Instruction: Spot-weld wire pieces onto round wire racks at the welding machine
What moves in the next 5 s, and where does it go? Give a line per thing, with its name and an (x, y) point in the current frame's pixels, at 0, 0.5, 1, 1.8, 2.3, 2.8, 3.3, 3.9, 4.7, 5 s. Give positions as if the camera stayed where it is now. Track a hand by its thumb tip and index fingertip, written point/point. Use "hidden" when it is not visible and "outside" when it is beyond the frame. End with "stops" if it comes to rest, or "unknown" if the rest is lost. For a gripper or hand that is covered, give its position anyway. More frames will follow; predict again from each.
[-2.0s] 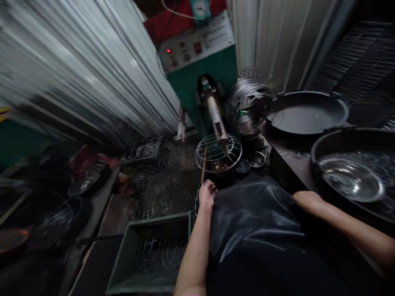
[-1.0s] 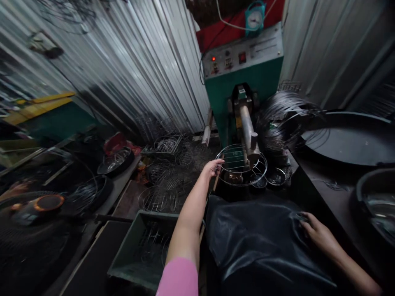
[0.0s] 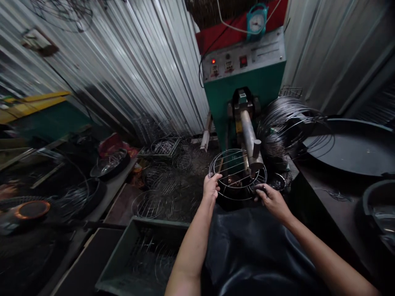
left hand: (221, 175)/(215, 176) (222, 174)/(215, 174) (222, 172)/(217, 174) (225, 177)/(218, 180) (227, 177)/(217, 180) (229, 176)/(220, 178) (229, 174)/(220, 176) stops
right hand: (255, 190)/(254, 190) (255, 188)/(254, 189) (255, 184)/(254, 185) (263, 196)/(263, 193) (280, 221)/(277, 216) (263, 198)/(265, 199) (261, 195)/(267, 196) (263, 196)/(263, 193) (257, 186)/(258, 186) (255, 185)/(260, 187)

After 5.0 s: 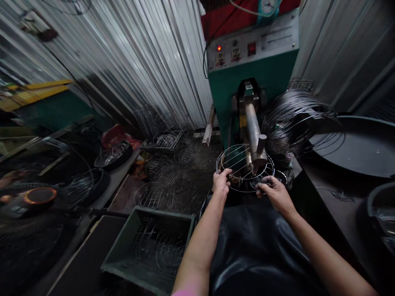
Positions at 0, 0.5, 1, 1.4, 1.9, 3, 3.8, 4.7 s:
left hand: (231, 168)/(222, 171) (231, 166)/(222, 169) (232, 167)/(224, 170) (232, 166)/(224, 170) (227, 163)/(224, 170) (229, 170)/(222, 169) (231, 168)/(223, 170) (222, 163)/(221, 169)
right hand: (257, 182)/(262, 183) (254, 183)/(253, 182) (257, 182)/(255, 182) (257, 182)/(256, 181) (271, 187)/(268, 185) (261, 178)/(259, 177) (257, 179)/(255, 181) (272, 181)/(269, 177)

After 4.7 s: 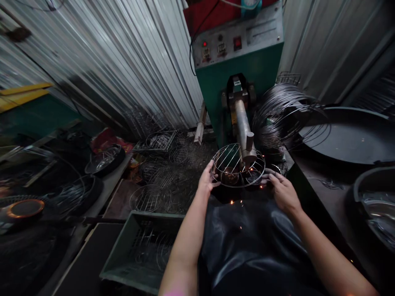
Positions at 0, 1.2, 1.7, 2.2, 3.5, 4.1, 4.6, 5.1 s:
left hand: (215, 161)/(214, 167) (222, 169)/(214, 169) (225, 166)/(216, 168) (224, 164)/(218, 169) (220, 160)/(215, 163) (221, 169)/(214, 172) (222, 168)/(215, 169) (221, 164)/(213, 169)
right hand: (264, 175)/(261, 171) (247, 179)/(245, 181) (250, 176)/(248, 177) (253, 174)/(252, 173) (290, 223)/(289, 226) (250, 183)/(249, 184) (252, 178)/(250, 180) (250, 173)/(249, 176)

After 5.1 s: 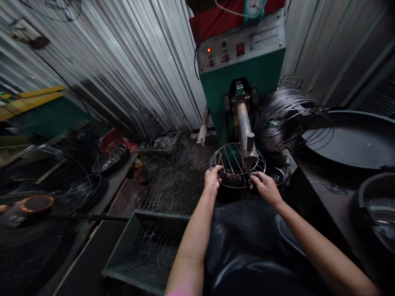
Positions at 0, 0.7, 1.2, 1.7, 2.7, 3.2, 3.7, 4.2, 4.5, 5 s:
round wire rack: (238, 165) (236, 171) (234, 174) (233, 176) (234, 172) stops
small bunch of short wire pieces: hidden hidden hidden hidden (296, 223) (292, 223) (288, 223) (294, 217) (294, 213) (291, 215)
left hand: (222, 166)/(215, 170) (219, 169)/(216, 173) (219, 180)/(216, 185) (218, 180)/(217, 184) (217, 172)/(213, 177) (217, 173)/(211, 178) (213, 168)/(210, 173) (215, 173)/(211, 177) stops
right hand: (251, 174)/(249, 177) outside outside unknown

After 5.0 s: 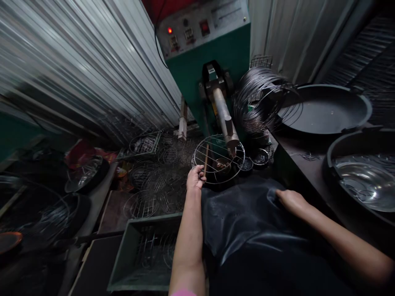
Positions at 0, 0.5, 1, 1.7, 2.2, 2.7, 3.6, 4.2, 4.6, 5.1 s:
round wire rack: (218, 160) (216, 156) (216, 154) (217, 151) (220, 153) (222, 151) (223, 154) (226, 155) (227, 156) (224, 153)
small bunch of short wire pieces: (277, 187) (275, 189) (272, 187) (234, 163) (234, 164) (235, 161) (268, 176) (263, 183) (240, 168) (238, 167)
left hand: (203, 166)/(198, 168) (202, 164)/(197, 168) (202, 161)/(196, 166) (204, 158)/(197, 159) (207, 158)/(200, 159) (207, 156)/(201, 158) (209, 156)/(203, 161) (210, 157)/(204, 162) (214, 159)/(207, 164) (214, 158)/(203, 160)
right hand: (283, 198)/(279, 199) (273, 191)/(275, 190) (269, 188)/(272, 188) (234, 162)/(234, 162) (233, 165)/(234, 165) (235, 162)/(236, 162) (268, 180)/(265, 176) (264, 182)/(264, 185) (240, 168)/(239, 168) (236, 169)/(236, 170)

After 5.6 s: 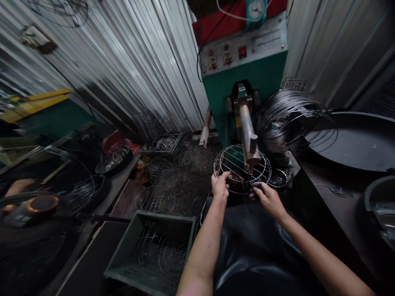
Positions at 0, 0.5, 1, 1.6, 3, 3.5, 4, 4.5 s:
small bunch of short wire pieces: (253, 186) (254, 181) (254, 178) (288, 210) (254, 184) (254, 180) (271, 186) (272, 195)
left hand: (229, 172)/(219, 171) (229, 169)/(220, 170) (229, 166)/(221, 170) (227, 162)/(221, 163) (228, 167)/(220, 169) (228, 165)/(221, 168) (220, 160)/(220, 167) (221, 169)/(216, 172)
right hand: (253, 187)/(253, 187) (254, 182)/(253, 182) (252, 179)/(251, 180) (289, 214)/(285, 210) (252, 185)/(252, 186) (254, 181)/(254, 182) (273, 190)/(270, 188) (274, 200)/(274, 200)

